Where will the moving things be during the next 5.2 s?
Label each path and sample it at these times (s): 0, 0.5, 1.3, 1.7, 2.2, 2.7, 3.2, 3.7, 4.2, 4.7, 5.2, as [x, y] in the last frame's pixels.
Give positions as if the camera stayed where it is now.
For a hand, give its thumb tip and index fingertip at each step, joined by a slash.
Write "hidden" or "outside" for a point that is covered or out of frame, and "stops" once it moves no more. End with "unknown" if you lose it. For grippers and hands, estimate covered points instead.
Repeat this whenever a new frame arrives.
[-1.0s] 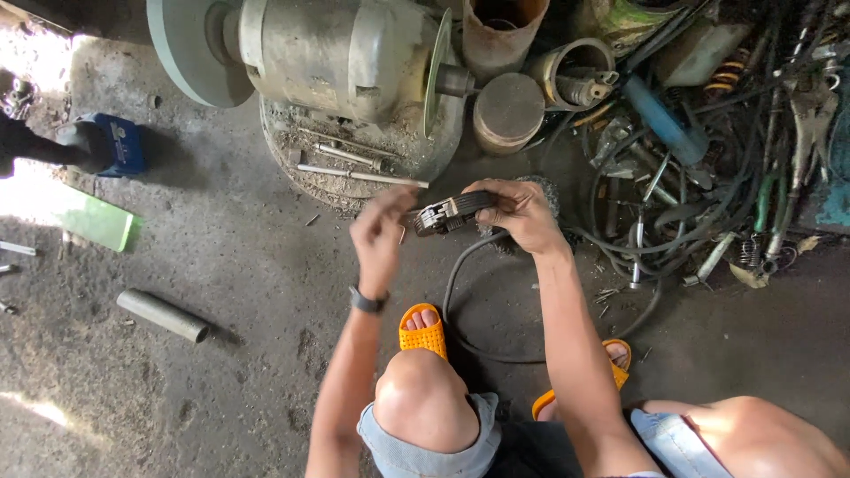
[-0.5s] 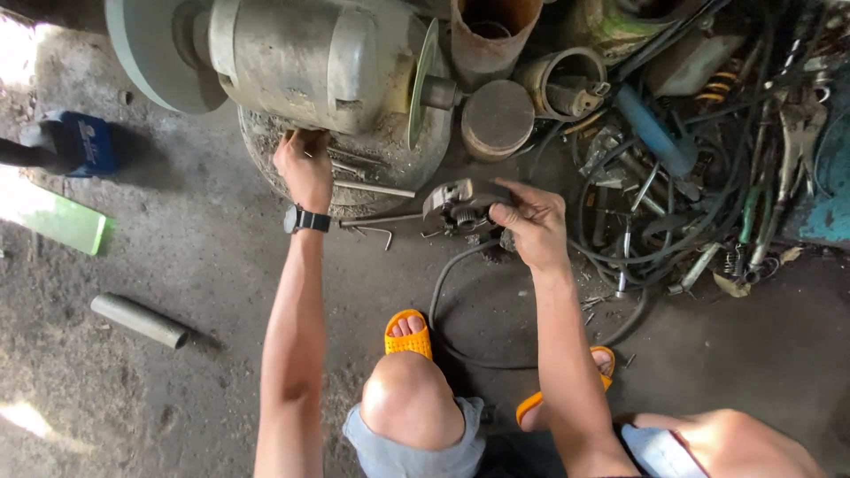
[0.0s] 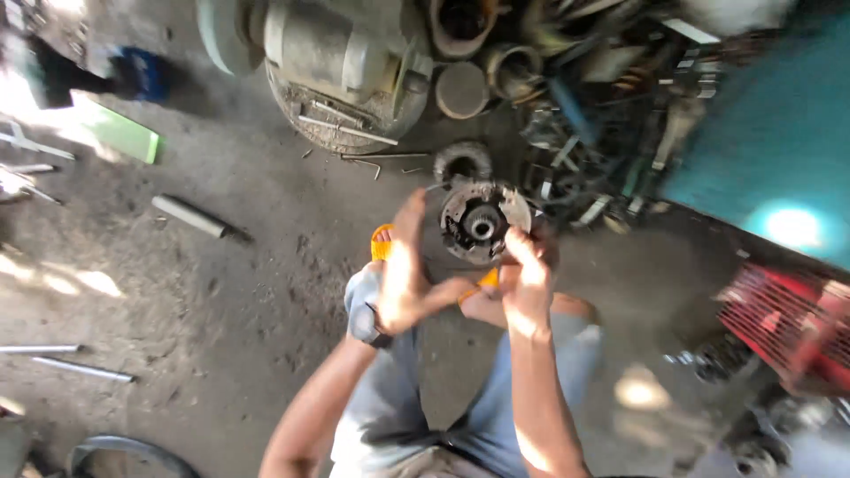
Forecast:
round black and metal centrifugal clutch assembly: [483, 223] hidden hidden outside outside outside outside outside outside outside outside

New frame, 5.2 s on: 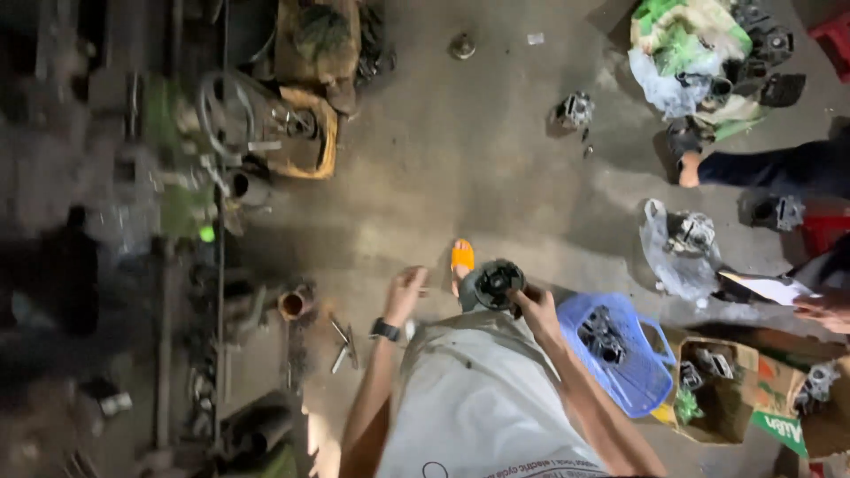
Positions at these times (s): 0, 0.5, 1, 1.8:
round black and metal centrifugal clutch assembly: [499, 284] [418, 17] [380, 18] [449, 15]
round silver metal pulley disc with hub: [462, 46] [462, 46] [462, 46] [490, 45]
left hand: [420, 269]/[424, 275] [417, 46]/[415, 63] [381, 47]/[375, 48] [433, 40]/[432, 49]
right hand: [508, 294]/[511, 306] [433, 36]/[438, 55] [458, 48]/[462, 54] [489, 49]/[495, 52]

